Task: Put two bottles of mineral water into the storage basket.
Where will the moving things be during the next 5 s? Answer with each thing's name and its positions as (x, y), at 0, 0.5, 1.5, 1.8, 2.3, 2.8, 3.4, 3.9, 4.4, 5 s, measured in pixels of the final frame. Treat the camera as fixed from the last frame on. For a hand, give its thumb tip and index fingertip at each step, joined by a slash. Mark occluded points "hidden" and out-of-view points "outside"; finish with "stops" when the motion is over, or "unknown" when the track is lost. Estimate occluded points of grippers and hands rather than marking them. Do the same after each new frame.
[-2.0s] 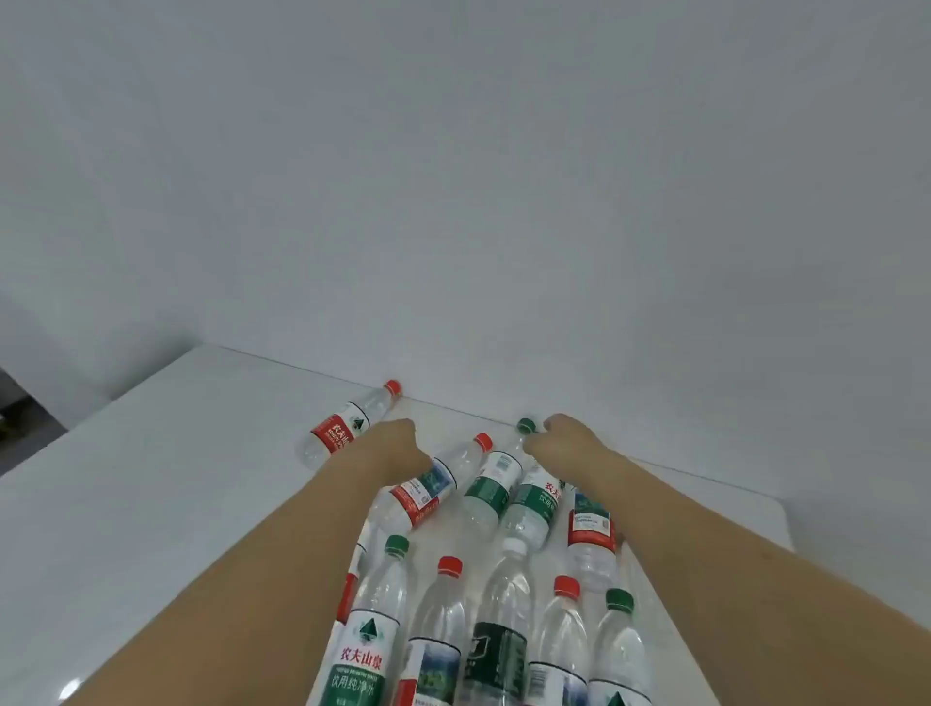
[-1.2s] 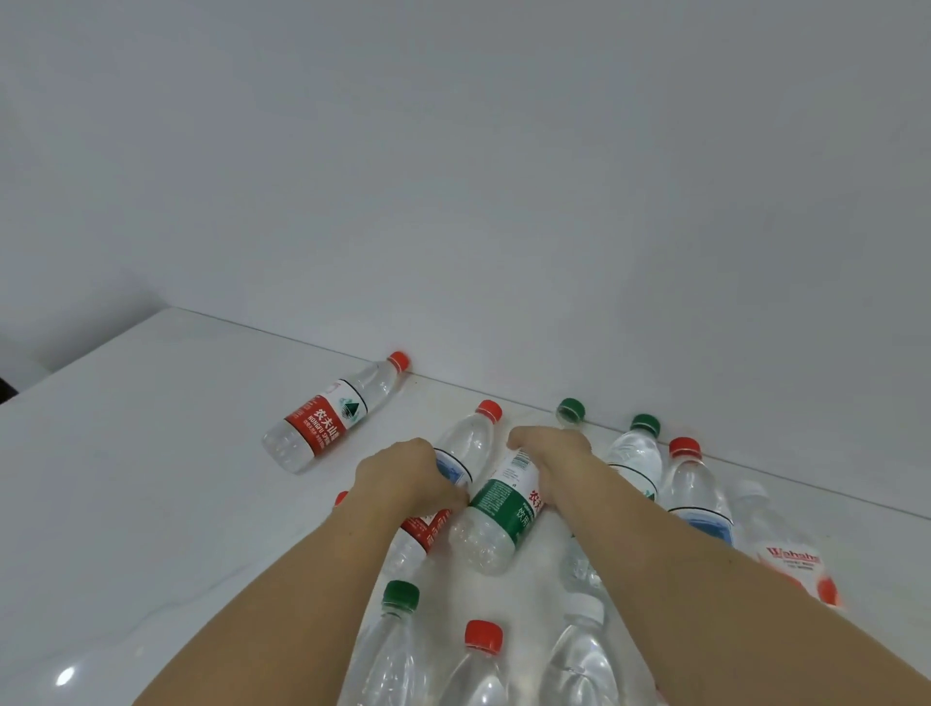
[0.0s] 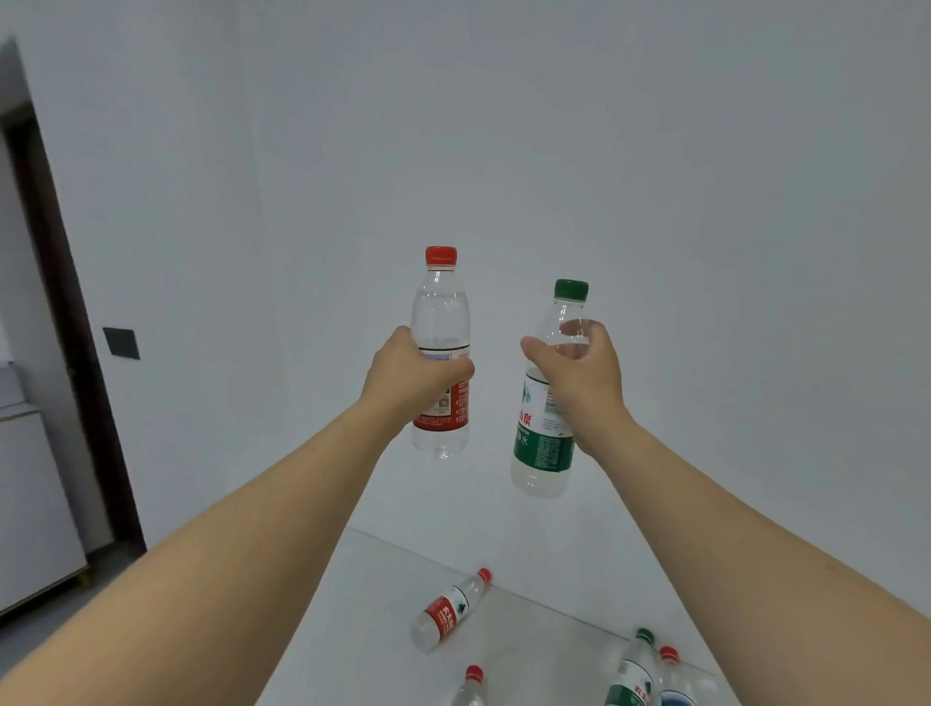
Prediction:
red-capped water bottle: (441, 357) (251, 363) (10, 351) outside outside outside outside outside outside outside
green-capped water bottle: (551, 393) (340, 384) (56, 360) outside outside outside outside (3, 313) outside outside
left hand: (463, 368)/(451, 357) (285, 370)/(277, 362) (46, 358)/(39, 347) outside outside outside outside outside outside outside
right hand: (524, 338)/(558, 324) (349, 329)/(392, 316) (74, 323)/(120, 316) outside/(36, 312) outside/(14, 312) outside outside outside/(6, 293) outside outside

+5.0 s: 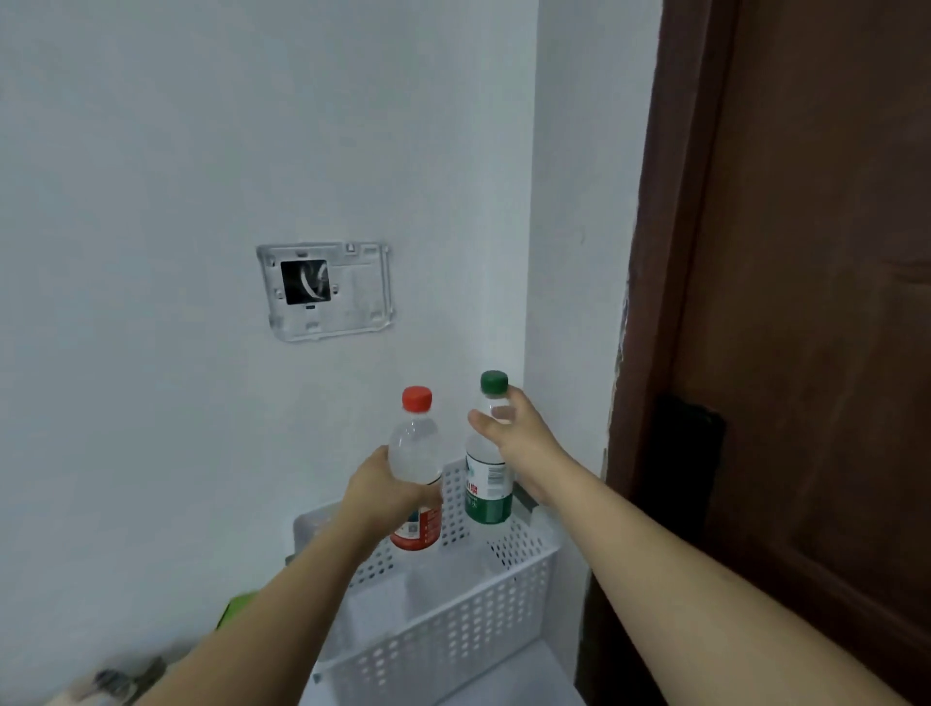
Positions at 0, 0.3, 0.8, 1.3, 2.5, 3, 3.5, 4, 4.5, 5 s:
red-capped water bottle: (416, 480) (425, 509) (427, 526) (431, 521) (431, 516) (431, 516) (431, 516) (431, 516) hidden hidden
green-capped water bottle: (490, 459) (471, 489) (471, 514) (471, 509) (472, 477) (472, 477) (472, 477) (472, 477) hidden hidden
left hand: (442, 500)/(419, 462) (443, 529)/(431, 491) (443, 545)/(434, 529) (445, 551)/(434, 539) (547, 478)/(539, 425) outside unknown
right hand: (468, 405)/(485, 385) (455, 448)/(465, 423) (450, 474)/(463, 460) (454, 473)/(466, 449) (686, 557)/(747, 473) unknown

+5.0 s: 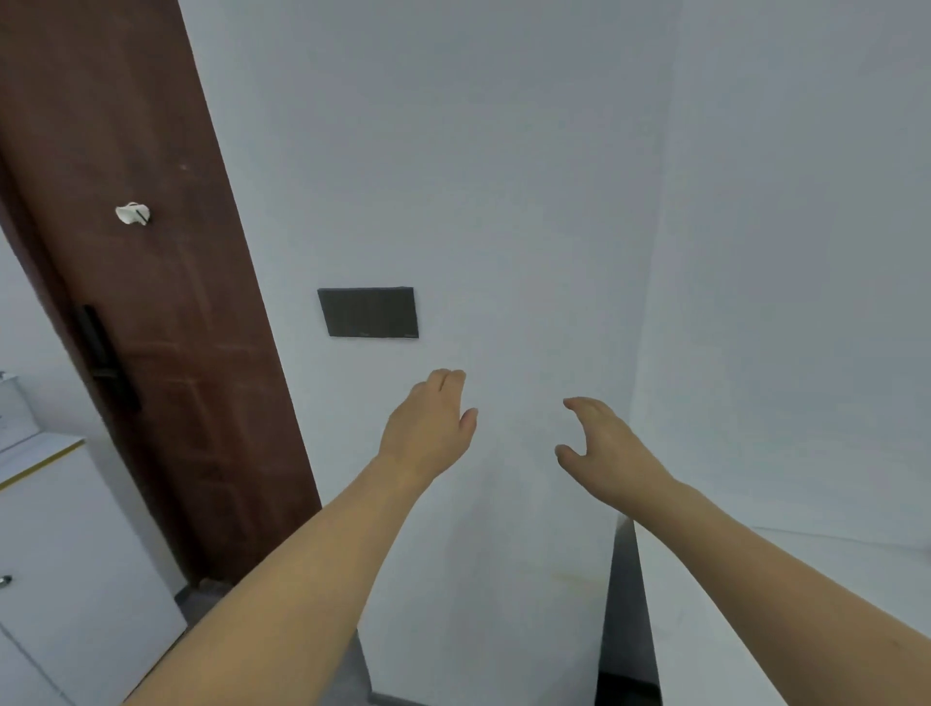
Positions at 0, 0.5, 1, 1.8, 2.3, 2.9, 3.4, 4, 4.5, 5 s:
red-capped water bottle: hidden outside outside outside outside outside outside outside (798, 376) (213, 417)
red-capped water bottle: hidden hidden outside outside outside outside outside outside outside (473, 374)
left hand: (470, 403)/(457, 369) (682, 437)/(646, 400) (890, 467)/(831, 438) outside outside outside outside outside (861, 371)/(752, 321) (282, 418)/(182, 361)
right hand: (560, 443)/(566, 396) (836, 483)/(818, 431) outside outside outside outside outside outside outside/(893, 278) (425, 265)/(441, 256)

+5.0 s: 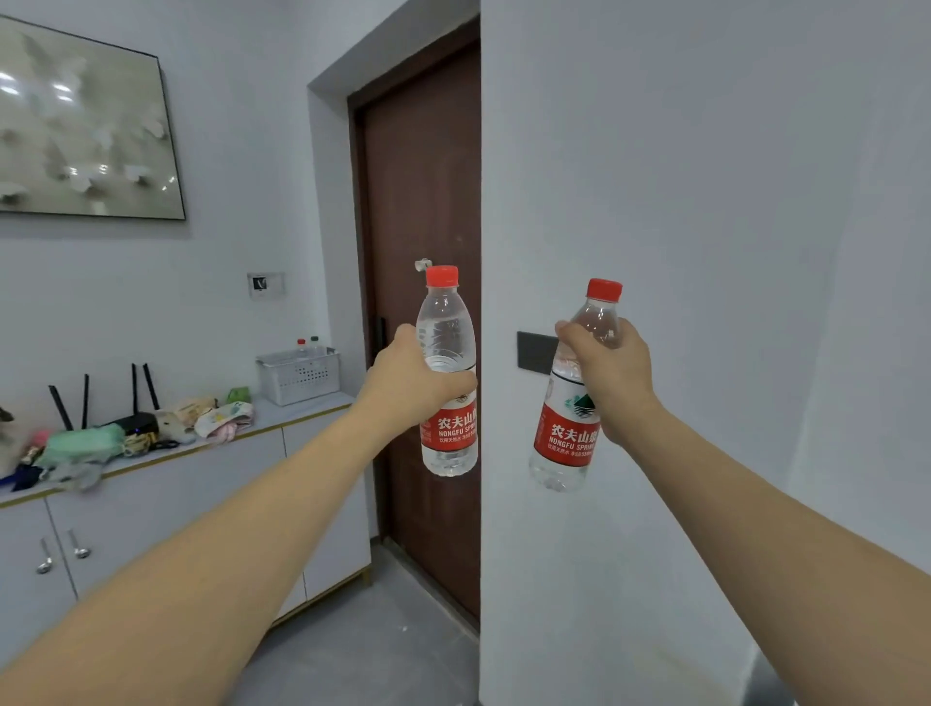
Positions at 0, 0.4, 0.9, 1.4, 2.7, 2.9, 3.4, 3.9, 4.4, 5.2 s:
red-capped water bottle: (447, 373) (353, 360) (315, 322) (265, 302) (267, 332) (268, 344) (272, 361) (270, 362) (269, 358) (272, 354)
red-capped water bottle: (576, 389) (440, 371) (371, 331) (325, 316) (288, 328) (285, 344) (285, 358) stops
left hand: (473, 379)/(441, 347) (374, 360)/(360, 342) (331, 324)/(317, 313) (280, 305)/(267, 295) (275, 336)/(264, 328) (276, 346)/(267, 342) (278, 364)/(269, 359) (277, 364)/(266, 360) (276, 357)/(265, 354) (333, 319)/(332, 308)
right hand: (560, 322)/(578, 319) (431, 319)/(452, 317) (368, 296)/(378, 299) (323, 291)/(333, 291) (287, 312)/(291, 312) (282, 329)/(285, 327) (280, 348)/(281, 342) (280, 349)/(281, 341) (284, 341)/(290, 333) (352, 318)/(360, 307)

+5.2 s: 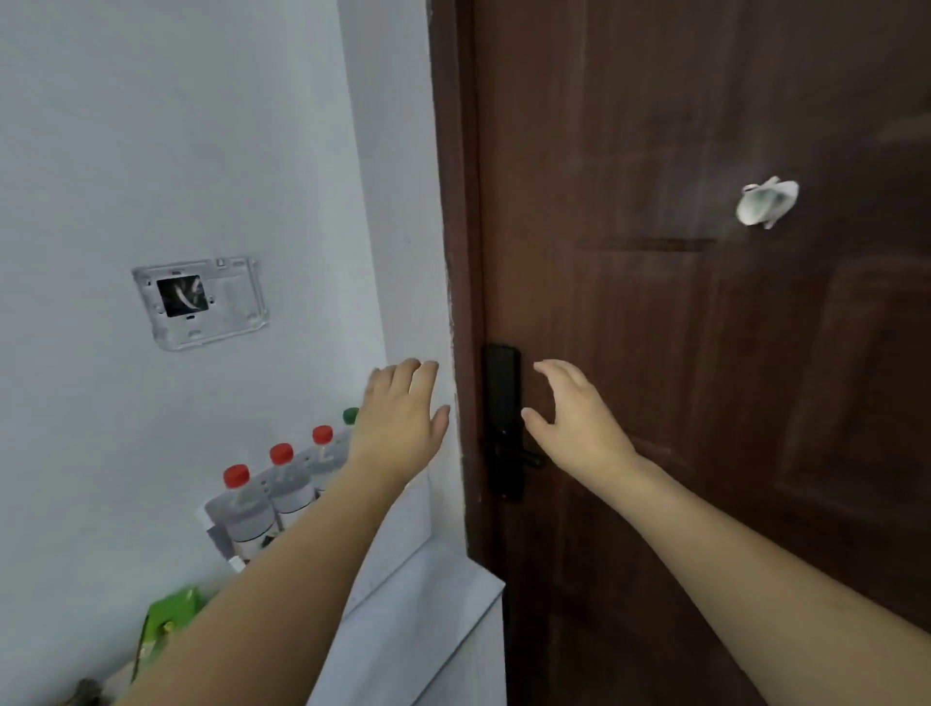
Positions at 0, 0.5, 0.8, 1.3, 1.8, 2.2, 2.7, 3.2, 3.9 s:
left hand: (445, 403)/(431, 364) (744, 445)/(728, 378) outside unknown
right hand: (525, 405)/(536, 359) outside outside unknown

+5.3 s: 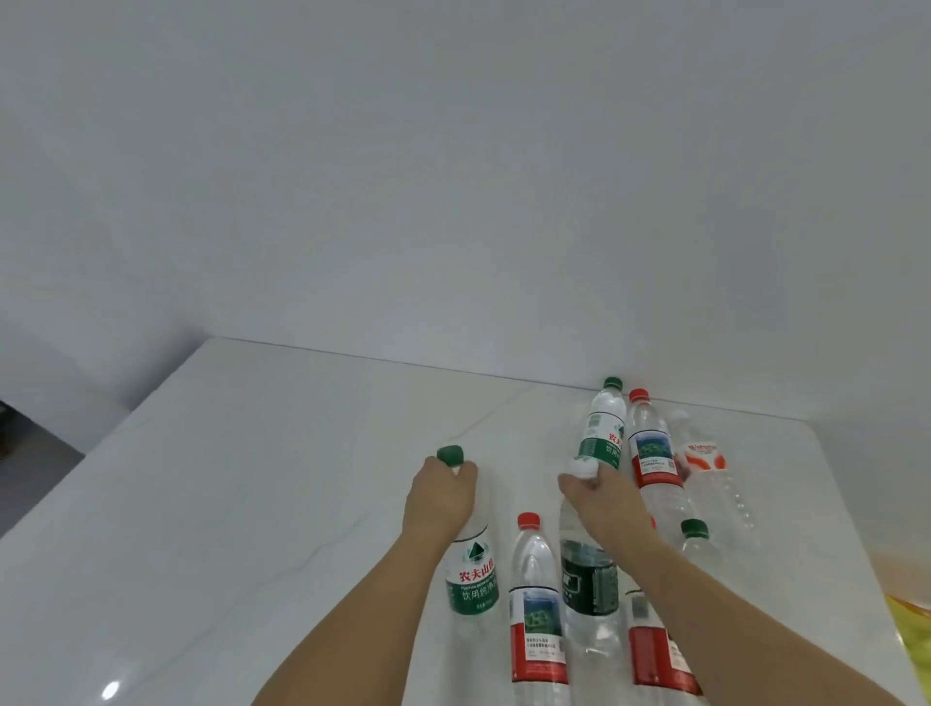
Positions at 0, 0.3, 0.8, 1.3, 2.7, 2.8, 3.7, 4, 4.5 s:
green-capped water bottle: (467, 536) (369, 455) hidden hidden outside outside outside outside outside
white-capped water bottle with dark green label: (588, 560) (598, 449) hidden hidden outside outside outside outside outside
left hand: (462, 462)/(453, 477) (389, 302)/(377, 316) unknown
right hand: (560, 475)/(570, 483) (546, 306)/(553, 326) unknown

